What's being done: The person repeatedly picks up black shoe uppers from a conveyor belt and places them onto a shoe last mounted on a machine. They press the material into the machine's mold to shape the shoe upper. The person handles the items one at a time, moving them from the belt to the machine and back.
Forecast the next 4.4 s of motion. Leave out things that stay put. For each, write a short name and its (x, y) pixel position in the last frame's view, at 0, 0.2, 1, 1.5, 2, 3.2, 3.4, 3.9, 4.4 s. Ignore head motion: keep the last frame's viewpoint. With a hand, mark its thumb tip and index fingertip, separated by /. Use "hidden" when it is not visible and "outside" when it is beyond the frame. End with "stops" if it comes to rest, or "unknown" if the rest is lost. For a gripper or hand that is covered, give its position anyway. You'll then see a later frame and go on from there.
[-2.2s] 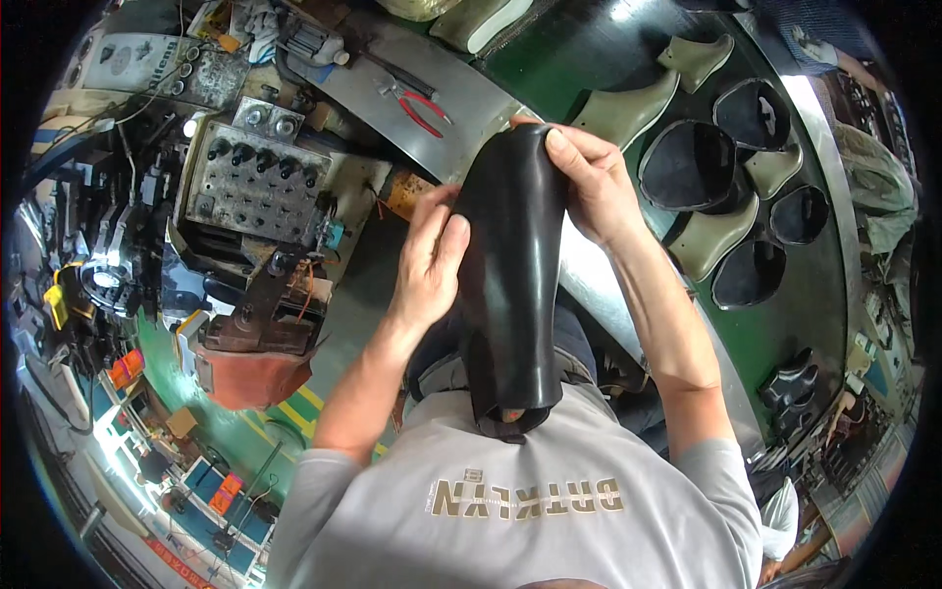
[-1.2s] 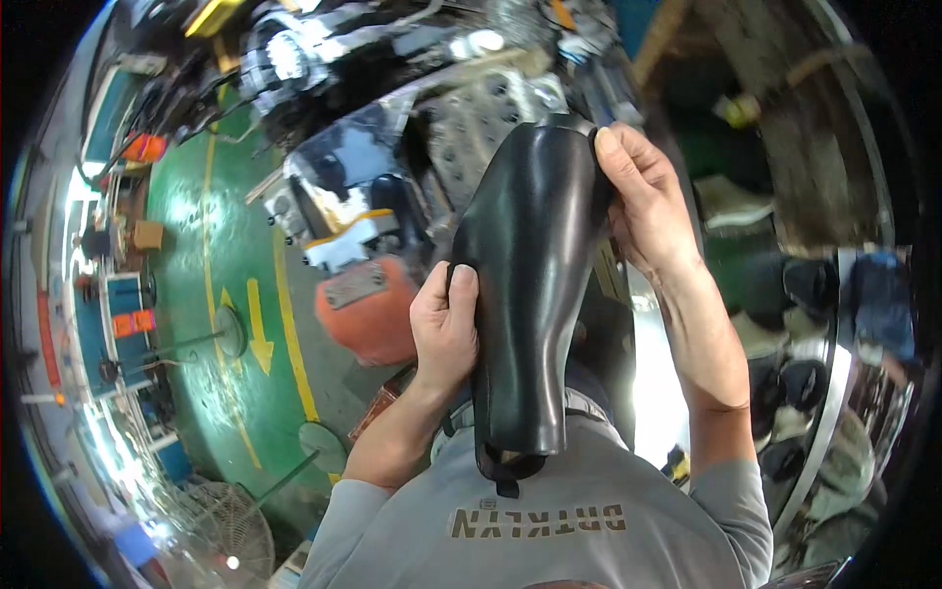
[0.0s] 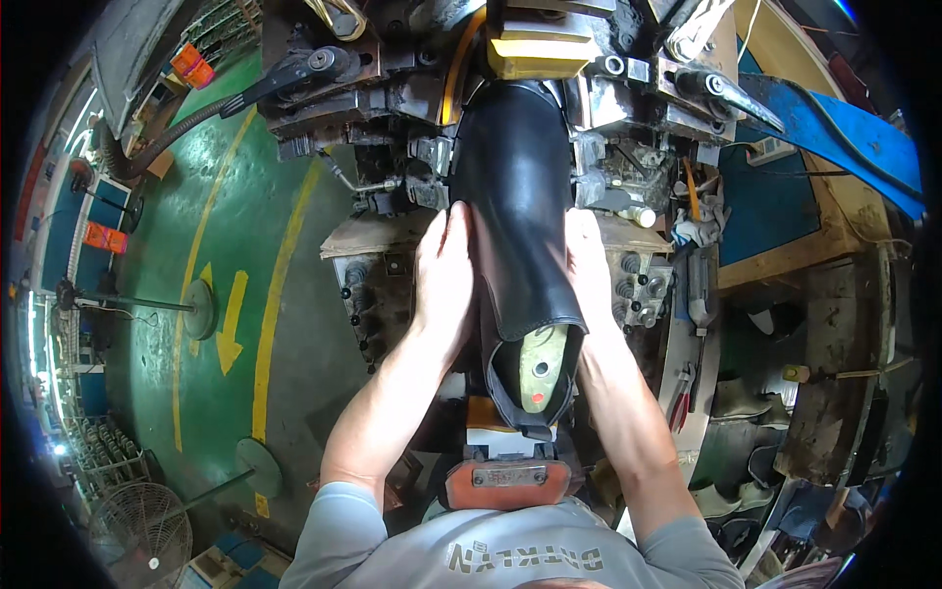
black boot upper on a green last: (515, 236) (520, 238) (529, 234) (523, 228) (523, 213) (544, 239) (533, 277) (514, 279) (519, 271)
left hand: (455, 209)/(481, 206) (455, 201)/(485, 204) (455, 211)/(480, 214) (460, 219)/(477, 216) (528, 294)/(552, 286) (450, 289)/(485, 285) (493, 288)/(498, 268) (454, 273)/(479, 271) (489, 418)/(479, 405)
right hand: (572, 216)/(561, 219) (577, 214)/(563, 218) (584, 211)/(566, 220) (567, 215)/(550, 220) (567, 259)/(526, 252) (556, 273)/(535, 262) (568, 257)/(532, 255) (558, 266)/(528, 265) (621, 367)/(608, 376)

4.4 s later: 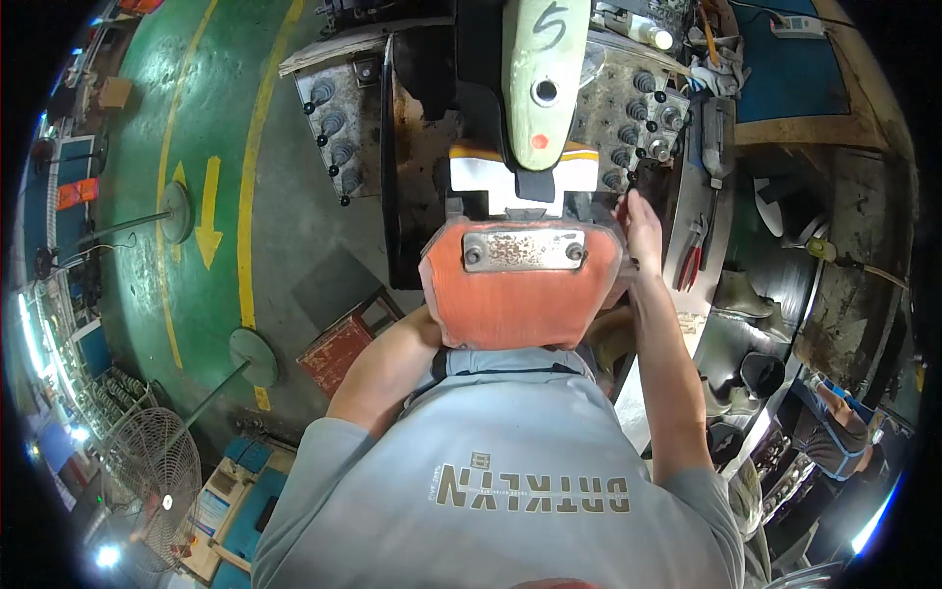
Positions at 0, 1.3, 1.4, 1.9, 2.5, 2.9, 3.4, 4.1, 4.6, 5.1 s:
black boot upper on a green last: hidden (726, 394) (722, 416) (642, 517) (620, 535) stops
black leather boot upper: hidden (641, 501) (641, 501) (641, 501) (641, 501) (710, 520) (693, 503) (705, 463) (688, 430) (697, 464)
pale green shoe last: hidden (647, 477) (647, 477) (647, 477) (647, 477) (647, 477) (647, 477) (647, 477) (656, 494) (691, 486)
left hand: (482, 250)/(470, 236) (719, 383)/(707, 376) (713, 402)/(703, 399) (686, 421)/(676, 417) (673, 462)/(665, 456) (705, 508)/(694, 510) (723, 473)/(720, 480) (734, 471)/(727, 469) (704, 440)/(702, 425) (707, 452)/(713, 438)
right hand: (637, 190)/(622, 200) (740, 420)/(735, 401) (733, 443)/(733, 423) (642, 530)/(640, 516) (630, 516)/(629, 499) (689, 532)/(701, 521) (671, 525)/(681, 508) (676, 500)/(668, 497) (673, 496)/(675, 499) (698, 496)/(698, 487)

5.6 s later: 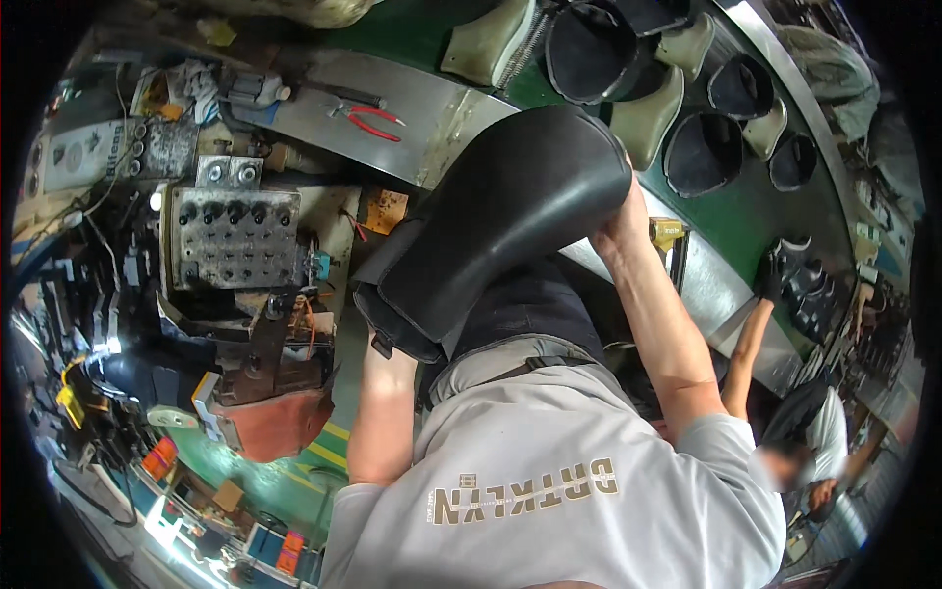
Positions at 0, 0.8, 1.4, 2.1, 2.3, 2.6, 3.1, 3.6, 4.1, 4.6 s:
black boot upper on a green last: hidden (158, 384) (158, 384) (140, 393) (149, 379) hidden hidden hidden hidden hidden
black leather boot upper: (497, 221) (499, 230) (350, 294) (264, 468) (228, 419) (173, 347) (161, 328) (156, 331) (162, 321) (157, 315)
pale green shoe last: (672, 230) (524, 371) (439, 417) (294, 412) (269, 409) (239, 404) (213, 349) (197, 339) (221, 343) (218, 340)
left hand: (453, 265)/(445, 219) (407, 259)/(433, 241) (288, 328)/(309, 332) (235, 501)/(234, 485) (202, 464)/(202, 448) (145, 413)/(145, 398) (141, 386)/(144, 373) (136, 390)/(136, 368) (142, 386)/(143, 368) (148, 381)/(155, 379)
right hand: (613, 138)/(594, 127) (509, 80)/(489, 84) (229, 197)/(233, 206) (124, 360)/(135, 353) (152, 364)/(157, 353) (135, 338)/(144, 349) (127, 331)/(131, 334) (113, 342)/(120, 353) (127, 321)/(132, 330) (125, 330)/(130, 340)

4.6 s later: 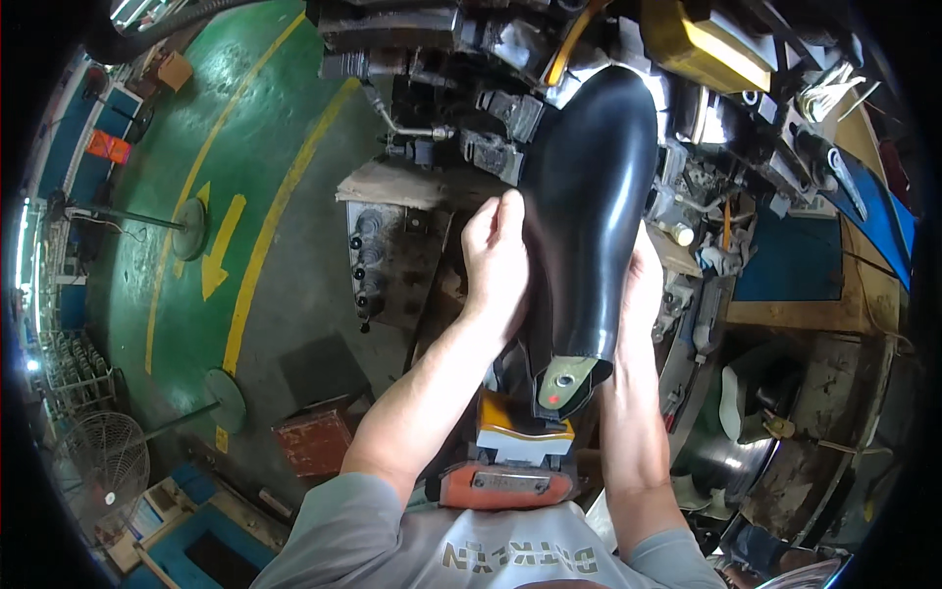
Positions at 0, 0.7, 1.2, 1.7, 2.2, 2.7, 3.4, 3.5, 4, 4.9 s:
black boot upper on a green last: hidden hidden hidden hidden hidden hidden (390, 444) (435, 469) outside outside
black leather boot upper: (586, 228) (582, 202) (561, 230) (521, 261) (530, 264) (528, 257) hidden hidden hidden hidden
pale green shoe last: (565, 380) (559, 386) (545, 380) (562, 266) (576, 259) (576, 271) hidden hidden hidden hidden
left hand: (509, 190)/(517, 224) (594, 302)/(617, 296) (489, 263)/(534, 261) (507, 253)/(543, 243) (517, 275)/(527, 261) (461, 350)/(451, 334) (345, 425)/(353, 408) (401, 456)/(404, 440) (636, 583)/(632, 577) outside
right hand: (634, 217)/(613, 213) (625, 269)/(578, 252) (609, 279)/(577, 263) (615, 263)/(578, 244) (614, 265)/(573, 255) (610, 381)/(597, 391) (583, 483)/(569, 481) (591, 502)/(578, 502) outside outside

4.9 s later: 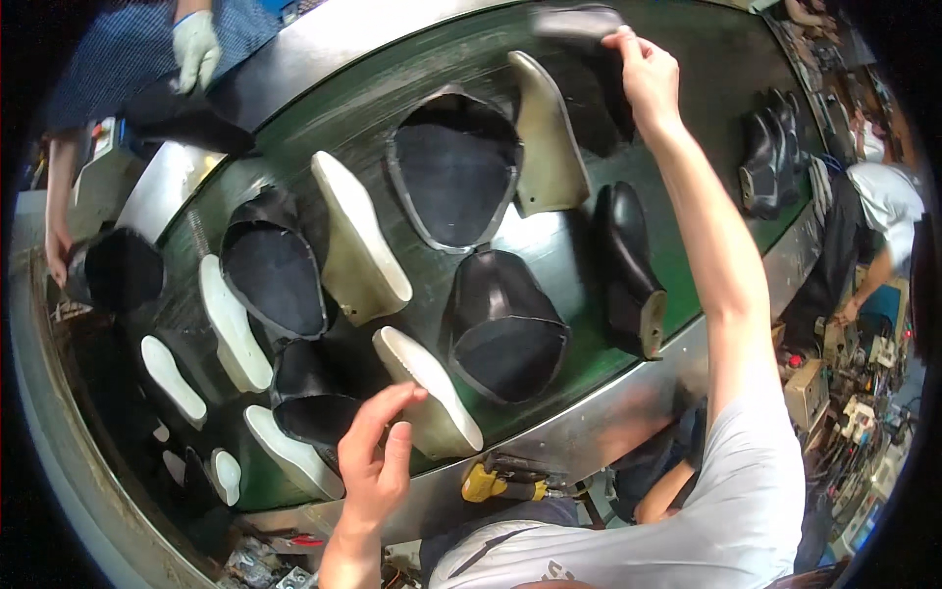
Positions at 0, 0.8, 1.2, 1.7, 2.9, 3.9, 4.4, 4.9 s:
black leather boot upper: (592, 71) (369, 532) (336, 566) outside outside outside outside outside
pale green shoe last: (548, 143) (573, 150) (578, 379) (366, 576) outside outside outside outside
left hand: (411, 425)/(413, 393) outside/(341, 557) outside outside outside outside outside outside
right hand: (629, 43)/(618, 54) (548, 89)/(570, 66) (664, 312)/(735, 255) (374, 574)/(360, 550) (310, 582)/(309, 572) outside outside outside

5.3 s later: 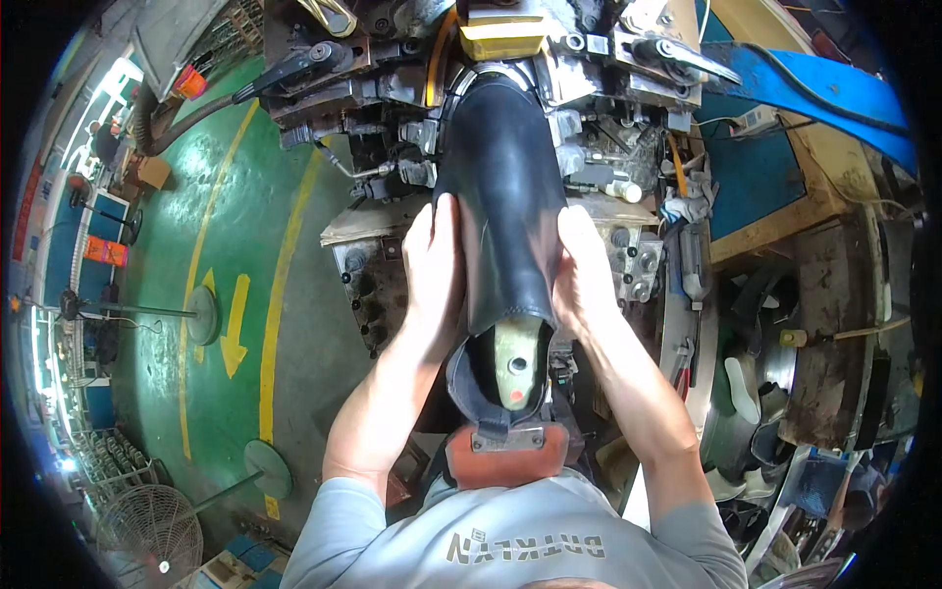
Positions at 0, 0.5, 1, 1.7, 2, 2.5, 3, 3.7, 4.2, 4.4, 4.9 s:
black leather boot upper: (500, 228) (506, 201) (502, 202) (513, 211) (516, 201) (502, 181) (511, 221) (511, 221) (497, 275) (498, 277) (515, 288)
pale green shoe last: (517, 361) (530, 322) (513, 324) (533, 333) (528, 337) (523, 347) (528, 345) (528, 345) (534, 293) (531, 307) (555, 302)
left hand: (447, 197)/(468, 211) (443, 165)/(465, 168) (446, 174)/(474, 180) (445, 193)/(467, 195) (480, 212)/(486, 202) (482, 260)/(511, 231) (360, 288)/(352, 264) (389, 286)/(399, 276) (448, 250)/(481, 253) (445, 246)/(481, 232) (455, 271)/(483, 261)
right hand: (564, 211)/(554, 218) (561, 177)/(548, 177) (558, 180)/(545, 189) (560, 182)/(544, 189) (552, 191)/(518, 193) (552, 236)/(516, 237) (628, 255)/(612, 256) (598, 273)/(575, 275) (547, 249)/(517, 248) (539, 233)/(513, 235) (551, 244)/(524, 235)

